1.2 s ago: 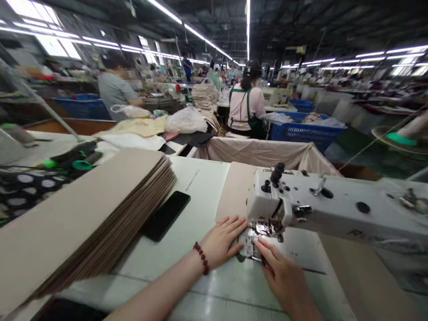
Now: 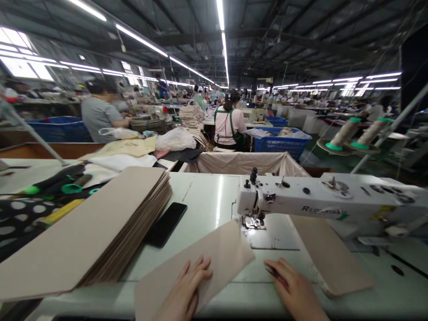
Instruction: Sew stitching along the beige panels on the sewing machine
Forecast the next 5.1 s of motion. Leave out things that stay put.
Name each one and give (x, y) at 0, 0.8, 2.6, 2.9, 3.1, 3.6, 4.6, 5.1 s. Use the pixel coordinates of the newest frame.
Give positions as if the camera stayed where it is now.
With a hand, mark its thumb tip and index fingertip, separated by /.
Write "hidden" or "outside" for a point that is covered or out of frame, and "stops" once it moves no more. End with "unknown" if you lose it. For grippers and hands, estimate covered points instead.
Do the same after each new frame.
beige panel: (197, 270) (198, 278) (87, 224) stops
beige panel: (329, 254) (329, 254) hidden (218, 272) (212, 271) (226, 267) (225, 261) (227, 252)
small thread snips: (277, 276) (284, 315) hidden hidden hidden hidden (254, 246) (256, 250)
left hand: (192, 290)/(213, 272) (263, 299)/(265, 306) (158, 213)/(156, 198) (237, 296)/(246, 265) (222, 281)/(234, 255) (239, 258)/(245, 237) (228, 241)/(239, 233) unknown
right hand: (274, 275)/(264, 261) (283, 320)/(281, 316) unknown

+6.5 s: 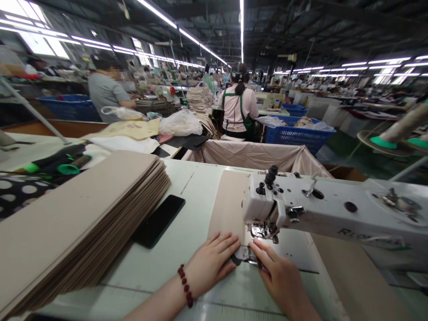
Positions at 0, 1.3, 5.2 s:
beige panel: (229, 205) (229, 193) (70, 214)
beige panel: (356, 281) (356, 281) (226, 285)
left hand: (235, 266)/(244, 244) (235, 240)/(237, 220) outside/(255, 293)

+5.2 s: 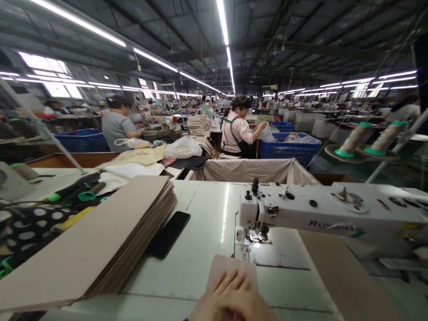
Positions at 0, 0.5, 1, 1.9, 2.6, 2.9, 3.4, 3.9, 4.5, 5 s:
beige panel: (231, 290) (228, 284) (228, 283) (229, 270) (230, 252) (230, 237) (229, 223) (229, 208) stops
left hand: outside/(253, 284) (237, 276)/(243, 249) (239, 273)/(244, 246) (232, 259)/(243, 250) unknown

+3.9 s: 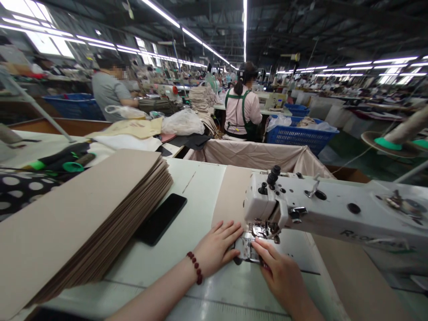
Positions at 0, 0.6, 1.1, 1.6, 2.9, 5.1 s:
beige panel: (231, 196) (233, 195) (232, 196) (208, 242) (228, 320) (75, 204)
left hand: (240, 254)/(246, 231) (241, 251)/(246, 227) (240, 250)/(244, 225) (216, 229)/(217, 215) outside (249, 312)/(269, 270)
right hand: (269, 265)/(252, 243) (268, 263)/(253, 243) (268, 264)/(253, 244) (271, 269)/(255, 250) outside unknown

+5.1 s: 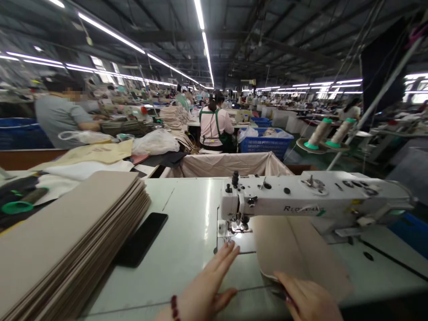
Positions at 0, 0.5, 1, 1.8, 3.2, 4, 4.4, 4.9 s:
beige panel: hidden (271, 266) (224, 280) (213, 274) (213, 261) (213, 238) (210, 224) (210, 211)
beige panel: (324, 259) (311, 262) (309, 251) stops
left hand: (230, 290)/(240, 250) outside/(272, 307) (217, 297)/(231, 268) (214, 279)/(224, 253) (213, 275)/(223, 254) (214, 275)/(223, 255) (215, 274)/(224, 252) (220, 260)/(226, 238)

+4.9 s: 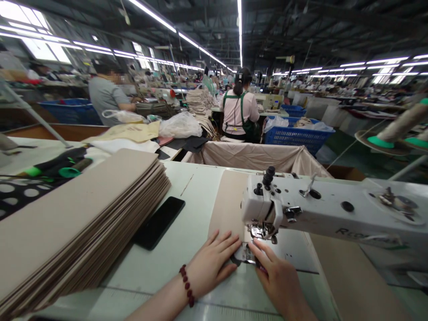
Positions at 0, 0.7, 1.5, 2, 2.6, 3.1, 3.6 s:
beige panel: (229, 205) (229, 196) (230, 197) (198, 265) (216, 293) (225, 299) (229, 301)
beige panel: (354, 279) (354, 279) (354, 279) (366, 297) (355, 276) (360, 273) (360, 273)
left hand: (236, 266)/(245, 242) (238, 254)/(243, 230) (237, 254)/(239, 225) (189, 267)/(196, 242) (200, 287)/(218, 269) outside outside
right hand: (265, 265)/(249, 244) (265, 265)/(249, 245) (263, 264)/(250, 243) outside/(338, 311) outside/(366, 297) outside outside

